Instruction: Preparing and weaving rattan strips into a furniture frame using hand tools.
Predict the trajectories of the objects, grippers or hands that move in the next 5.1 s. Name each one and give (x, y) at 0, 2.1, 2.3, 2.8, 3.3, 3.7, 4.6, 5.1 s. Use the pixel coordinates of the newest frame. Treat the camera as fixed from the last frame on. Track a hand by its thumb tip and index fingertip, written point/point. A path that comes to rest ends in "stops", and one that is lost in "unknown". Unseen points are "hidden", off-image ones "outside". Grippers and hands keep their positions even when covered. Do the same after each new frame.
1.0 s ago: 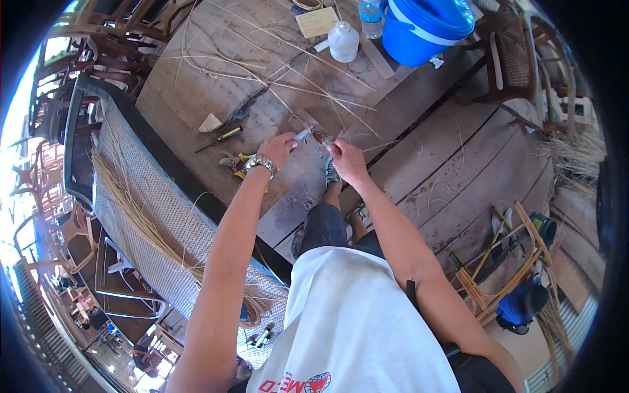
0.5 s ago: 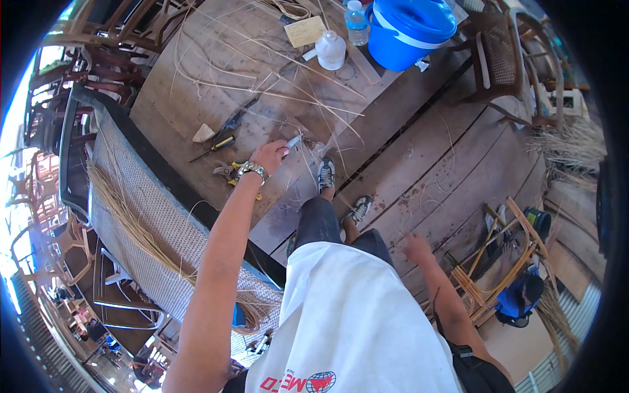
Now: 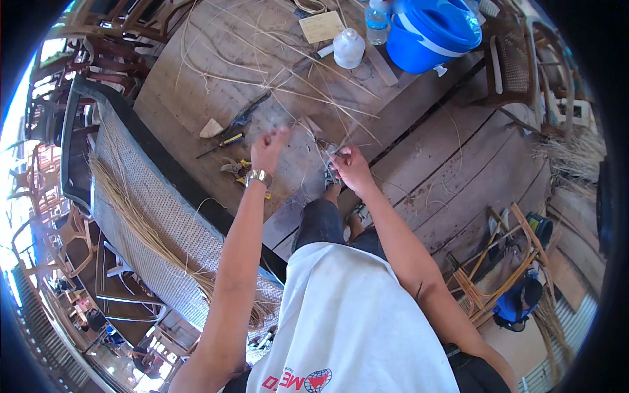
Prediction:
white-handled knife: (272, 136) (216, 196) (217, 196) (182, 177) (283, 164) (244, 133) (157, 119) (272, 169)
thin rattan strip: (319, 149) (338, 205) (334, 204) (329, 184) (278, 125) (326, 151) (277, 139) (359, 129)
left hand: (287, 131)/(282, 138) (239, 206)/(234, 207) (230, 206)/(227, 207) (199, 180)/(202, 183) (308, 152)/(311, 150) (255, 118)/(260, 119) (171, 106)/(174, 112) (295, 173)/(298, 172)
right hand: (332, 154)/(338, 153) (438, 218)/(437, 214) (438, 214)/(437, 211) (448, 215)/(451, 213) (319, 136)/(324, 123) (401, 194)/(397, 198) (442, 197)/(442, 200) (530, 139)/(528, 137)

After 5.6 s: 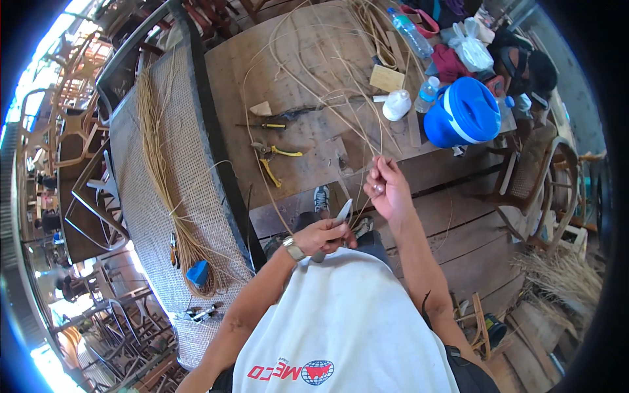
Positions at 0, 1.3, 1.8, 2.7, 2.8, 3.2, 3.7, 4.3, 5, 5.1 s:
white-handled knife: (335, 225) (216, 220) (210, 214) (231, 215) (232, 216) (232, 230) (234, 231) (227, 229) (214, 234) (209, 234)
thin rattan strip: (360, 201) (243, 174) (235, 78) (249, 73) (252, 73) (260, 82) (260, 83) (266, 80) (249, 191) (240, 185)
yellow-handled pruning shears: (270, 157) (270, 157) (272, 156) (265, 162) (263, 161) (279, 158) (269, 144) (316, 164) (294, 166) (288, 171)
left hand: (345, 224)/(350, 237) (223, 210)/(229, 214) (221, 205)/(227, 209) (239, 206)/(243, 208) (240, 209)/(244, 210) (241, 223)/(244, 225) (241, 225)/(245, 226) (235, 222)/(239, 224) (223, 225)/(228, 226) (218, 225)/(225, 225)
right hand: (383, 159)/(379, 161) (311, 177)/(324, 156) (273, 173)/(275, 145) (261, 170)/(253, 163) (258, 167)/(252, 164) (268, 160)/(270, 159) (259, 147)/(262, 146) (306, 149)/(309, 155) (287, 172)/(292, 165) (286, 178)/(291, 164)

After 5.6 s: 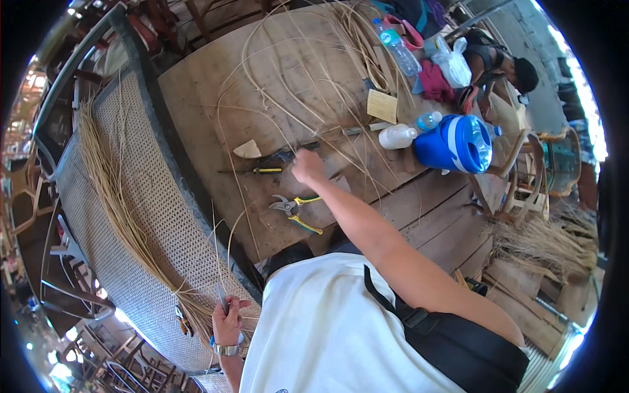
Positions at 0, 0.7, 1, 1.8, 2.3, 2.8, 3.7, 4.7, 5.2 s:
white-handled knife: (224, 305) (75, 115) (73, 97) (326, 242) (321, 243) (293, 236) (196, 167) (255, 238) (280, 264)
thin rattan strip: (232, 236) (157, 156) (198, 73) (341, 193) (368, 154) (342, 81) (297, 140) (426, 207) (398, 180)
left hand: (235, 299)/(238, 299) (92, 93)/(97, 91) (116, 68)/(121, 78) (325, 243)/(326, 236) (317, 247)/(315, 243) (302, 236)/(301, 229) (213, 158)/(198, 154) (329, 107)/(318, 110) (294, 261)/(294, 261)
right hand: (293, 160)/(301, 156) (522, 215)/(515, 212) (410, 278)/(407, 283) (349, 203)/(345, 199) (380, 45)/(373, 45) outside (358, 100)/(360, 96) (427, 240)/(426, 242) (403, 217)/(403, 216)

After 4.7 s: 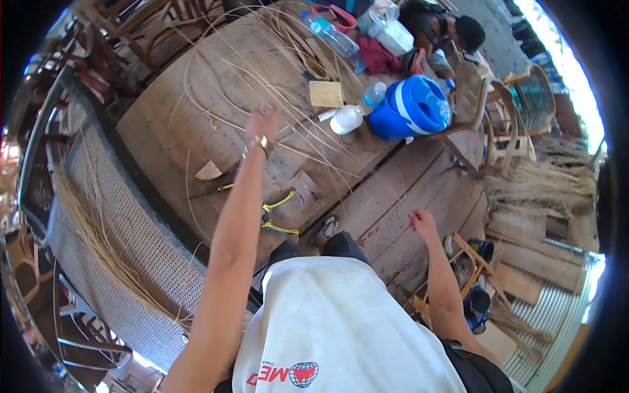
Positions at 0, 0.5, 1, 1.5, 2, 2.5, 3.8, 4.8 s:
white-handled knife: (235, 252) (266, 272) (320, 323) (326, 361) (318, 367) (323, 369) (277, 377) (257, 357)
thin rattan strip: (401, 182) (368, 163) (335, 148) (342, 181) hidden hidden hidden hidden
blue sponge block: (230, 356) (230, 356) (230, 356) (230, 356) (230, 356) (190, 342) (231, 194) (230, 229)
tied bundle of rattan strips: (113, 265) (113, 265) (113, 265) (113, 265) (113, 265) (113, 265) (113, 265) (219, 359)
left hand: (275, 111)/(267, 116) (279, 266)/(280, 266) (326, 313)/(326, 310) (322, 355)/(323, 350) (315, 362)/(316, 357) (320, 363)/(322, 359) (272, 372)/(274, 368) (256, 352)/(254, 345)
right hand: (411, 214)/(410, 217) (383, 198)/(382, 197) (369, 166)/(367, 164) (351, 207)/(347, 197) (245, 350)/(227, 353) (197, 345)/(183, 334) (236, 199)/(228, 188) (259, 343)/(252, 341)

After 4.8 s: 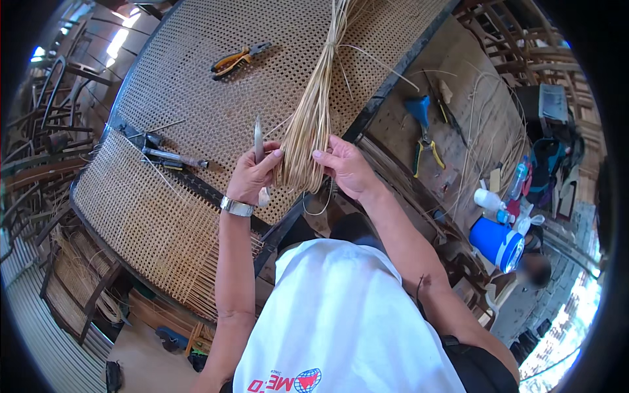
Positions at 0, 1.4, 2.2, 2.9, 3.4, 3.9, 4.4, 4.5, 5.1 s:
white-handled knife: (259, 155) (297, 184) (295, 167) (267, 198) (193, 308) hidden hidden hidden (240, 329)
tied bundle of rattan strips: (320, 84) (318, 84) (319, 82) (319, 75) (310, 67) (318, 55) stops
long rattan strip: hidden hidden hidden (289, 172) (232, 217) (208, 258) (267, 332) (288, 310) (307, 289)
left hand: (278, 151)/(280, 147) (316, 177)/(313, 169) (311, 176)/(304, 169) (276, 183)/(285, 193) (197, 302)/(195, 305) (166, 370)/(170, 373) outside outside (257, 326)/(253, 319)
right hand: (315, 151)/(306, 140) (327, 152)/(320, 142) (324, 151)/(317, 143) (321, 94)/(318, 105) (302, 89)/(311, 85) (230, 165)/(237, 124) (351, 275)/(349, 273) (382, 267)/(381, 265) (416, 229)/(425, 218)

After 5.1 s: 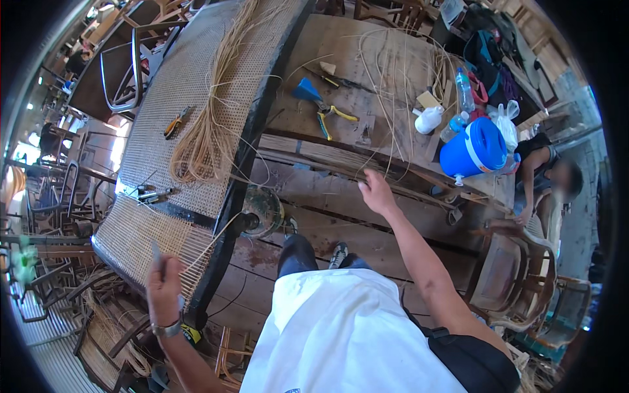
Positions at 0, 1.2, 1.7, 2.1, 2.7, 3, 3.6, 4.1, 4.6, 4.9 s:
white-handled knife: (160, 263) (245, 192) (330, 169) (173, 119) (340, 207) (214, 120) (328, 151) (174, 118) (232, 223) (243, 246)
blue sponge block: (307, 90) (336, 136) (343, 204) (430, 253) (363, 205) (427, 285) (359, 175) (393, 262) (398, 223) (291, 143)
long rattan strip: (218, 236) (273, 176) (401, 234) (332, 192) (357, 202) (347, 204) (329, 214) (301, 194) (248, 202) (270, 215)
left hand: (174, 263)/(174, 260) (258, 193)/(252, 203) (340, 173)/(329, 191) (188, 107)/(184, 112) (349, 213)/(339, 215) (214, 106)/(219, 112) (344, 165)/(344, 167) (182, 94)/(184, 99) (239, 231)/(240, 232) (250, 251)/(249, 258)
right hand: (363, 185)/(368, 171) (335, 123)/(326, 121) (341, 209)/(345, 191) (419, 253)/(423, 247) (364, 215)/(366, 205) (423, 281)/(429, 275) (357, 179)/(361, 171) (391, 269)/(394, 257) (396, 223)/(402, 211) (290, 148)/(294, 128)

